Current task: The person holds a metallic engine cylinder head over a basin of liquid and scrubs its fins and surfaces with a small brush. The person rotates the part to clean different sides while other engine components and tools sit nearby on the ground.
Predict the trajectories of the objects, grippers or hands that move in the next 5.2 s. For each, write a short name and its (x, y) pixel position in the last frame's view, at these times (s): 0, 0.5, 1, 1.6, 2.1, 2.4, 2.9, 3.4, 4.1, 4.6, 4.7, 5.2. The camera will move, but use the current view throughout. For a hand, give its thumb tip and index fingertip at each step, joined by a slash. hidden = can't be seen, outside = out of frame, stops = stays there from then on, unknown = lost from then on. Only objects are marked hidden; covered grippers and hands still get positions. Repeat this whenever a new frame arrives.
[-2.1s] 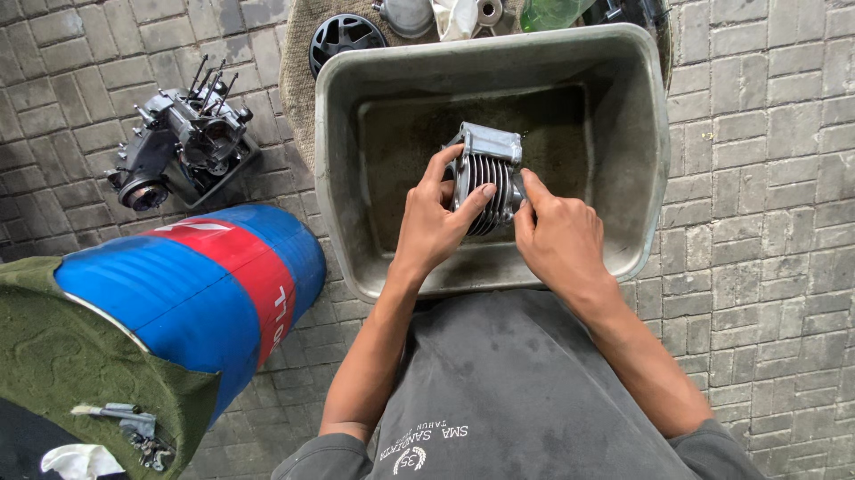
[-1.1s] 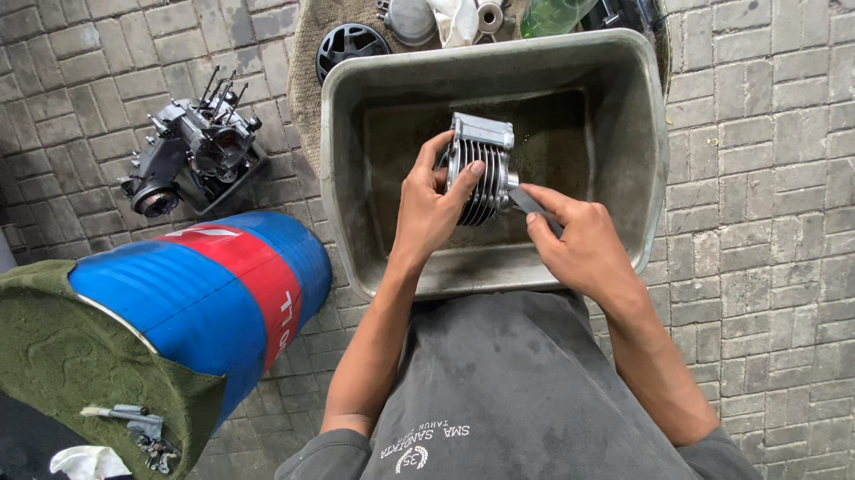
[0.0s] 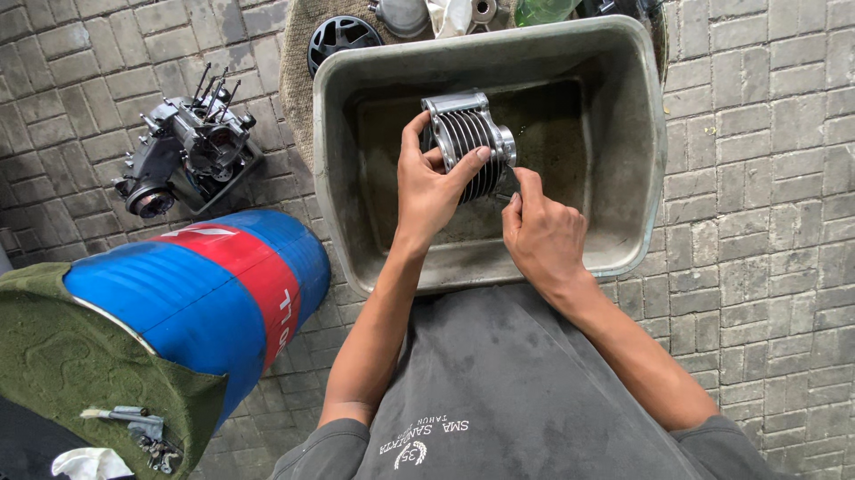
finned metal engine cylinder: (469, 143) (468, 143) (457, 137) (460, 137) (459, 138) (457, 136) (451, 135) (457, 149) stops
flat gray scraper blade: (513, 184) (516, 185) (505, 159) (506, 163) (505, 165) (504, 169) (508, 160) (509, 150) (499, 155) (497, 178) (494, 179) (512, 177)
left hand: (483, 153)/(432, 118) (486, 147)/(429, 118) (473, 137)/(412, 112) (478, 139)/(416, 112) (478, 140)/(415, 112) (475, 136)/(412, 111) (463, 136)/(408, 109) (447, 138)/(407, 106) (461, 153)/(420, 106) (462, 151)/(424, 104) (461, 150)/(422, 104) (446, 164)/(404, 122)
right hand: (519, 200)/(515, 173) (517, 199)/(517, 179) (512, 175)/(504, 161) (511, 175)/(506, 158) (508, 178)/(507, 161) (510, 182)/(507, 167) (492, 174)/(494, 159) (491, 161)/(493, 170) (507, 165)/(502, 164) (500, 189)/(500, 188) (498, 193)/(500, 191) (519, 192)/(513, 190)

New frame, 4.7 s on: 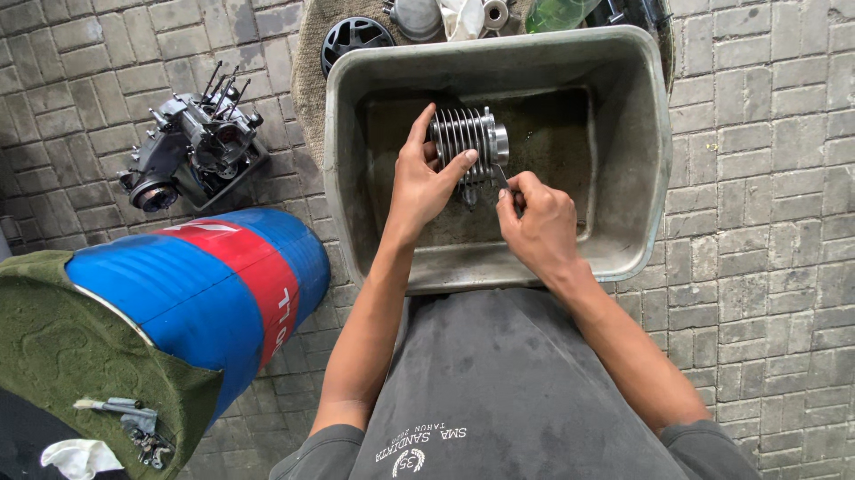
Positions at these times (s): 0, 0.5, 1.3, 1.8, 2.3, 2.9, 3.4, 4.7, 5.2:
finned metal engine cylinder: (469, 149) (467, 147) (470, 150) (470, 150) (470, 150) (470, 150) (470, 150) (479, 160) (484, 159)
flat gray scraper blade: (502, 180) (520, 179) (514, 100) outside outside outside outside hidden hidden
small brush with thin metal handle: hidden (532, 206) (532, 206) (532, 206) (532, 206) (532, 206) (537, 210) (555, 187) (551, 204)
left hand: (471, 150)/(434, 104) (457, 163)/(416, 120) (435, 181)/(429, 174) (398, 47)/(370, 35) (402, 45)/(377, 42) (395, 44)/(380, 44) (436, 82)/(403, 65) (495, 166)/(467, 109) (499, 147)/(471, 104)
right hand: (505, 194)/(507, 193) (526, 194)/(520, 191) (527, 116)/(527, 98) outside outside (447, 3)/(462, 20) (557, 216)/(561, 206) (526, 183)/(544, 187) (525, 187)/(542, 203)

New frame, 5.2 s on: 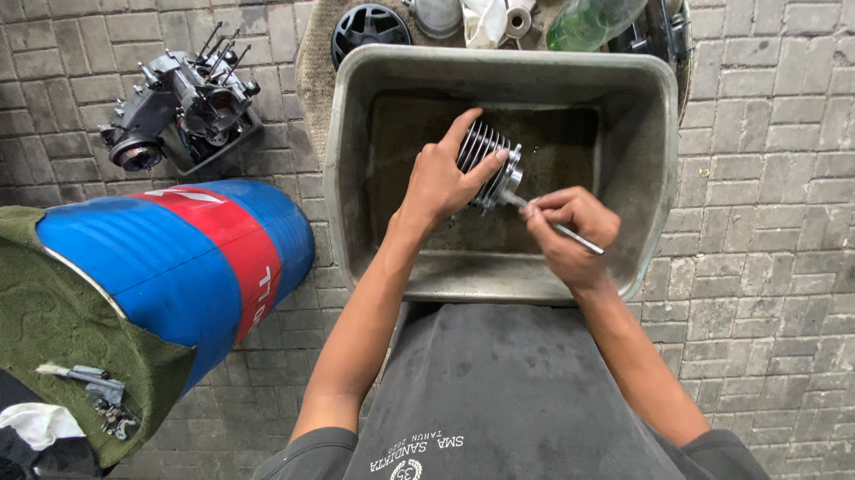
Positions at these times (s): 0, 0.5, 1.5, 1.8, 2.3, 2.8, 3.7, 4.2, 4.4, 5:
small brush with thin metal handle: (552, 224) (542, 226) (550, 199) (534, 210) (545, 195) (539, 188) (531, 191) (542, 204) (544, 202) (540, 191)
right hand: (528, 202)/(543, 221) (527, 205)/(541, 230) (561, 281)/(532, 203) (534, 225)/(529, 189) (525, 190)/(522, 188) (522, 178)/(519, 181) (515, 181)/(516, 188) (512, 184)/(517, 191) (517, 179)/(520, 187) (517, 172)/(519, 179)

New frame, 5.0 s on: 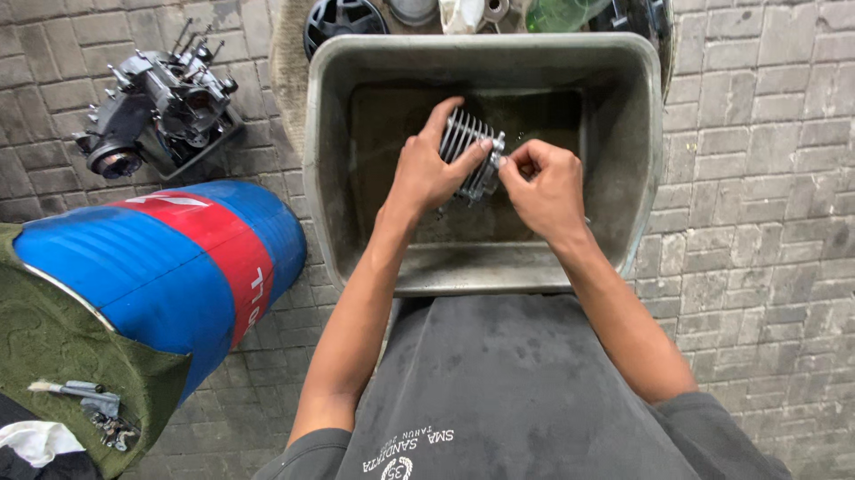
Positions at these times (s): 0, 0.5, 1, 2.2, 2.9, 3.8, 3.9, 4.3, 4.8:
small brush with thin metal handle: (526, 179) (524, 173) (520, 162) (528, 172) (552, 129) (522, 172) stops
right hand: (502, 161)/(504, 168) (505, 165)/(504, 172) (504, 155)/(505, 162) (513, 166)/(513, 172) (544, 133)/(544, 124) (508, 172)/(503, 176) (509, 165)/(504, 169) (504, 174)/(502, 180) (505, 173)/(500, 178)

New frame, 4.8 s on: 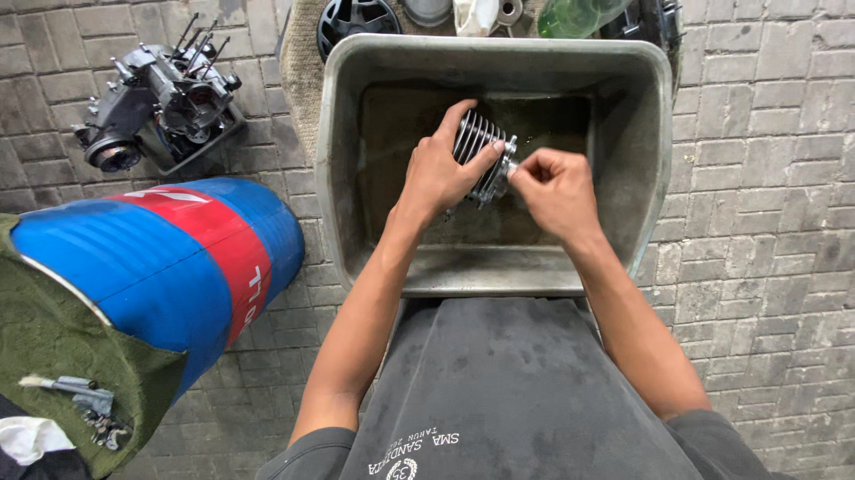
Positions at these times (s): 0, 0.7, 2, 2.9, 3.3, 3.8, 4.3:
small brush with thin metal handle: (534, 176) (531, 178) (536, 171) (540, 165) (533, 179) (532, 179) (519, 203)
right hand: (516, 175)/(511, 181) (514, 179)/(510, 183) (516, 169)/(514, 174) (523, 162)/(521, 168) (512, 173)/(510, 178) (509, 183)/(508, 189) (499, 197)/(500, 205)

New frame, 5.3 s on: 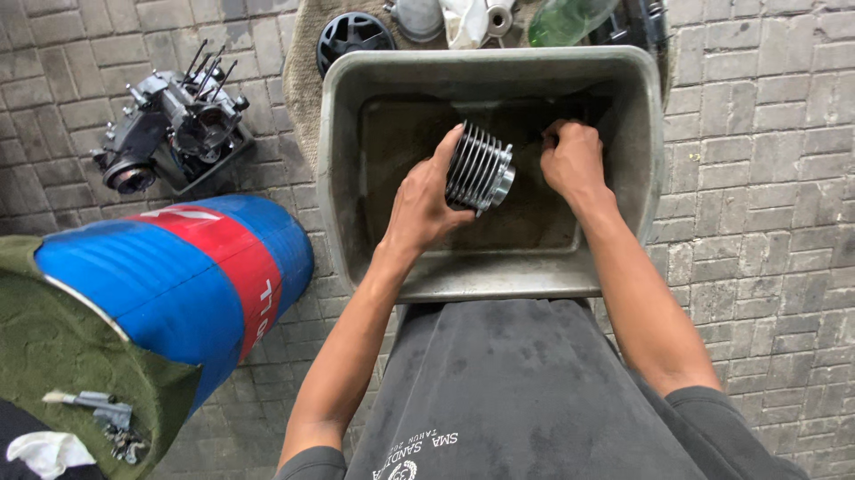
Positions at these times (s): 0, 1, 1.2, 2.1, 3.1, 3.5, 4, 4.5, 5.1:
small brush with thin metal handle: (549, 141) (522, 180) (522, 183) (523, 185) (530, 188) (530, 193) (531, 175) (528, 185) (524, 183)
left hand: (472, 217)/(458, 124) (475, 206)/(463, 109) stops
right hand: (552, 141)/(544, 136) (505, 182)/(497, 187) (501, 187)/(493, 194) (503, 185)/(500, 190) (499, 179)/(501, 184) (497, 189)/(501, 196) (498, 177)/(509, 181) (505, 187)/(503, 187) (504, 185)/(506, 193)

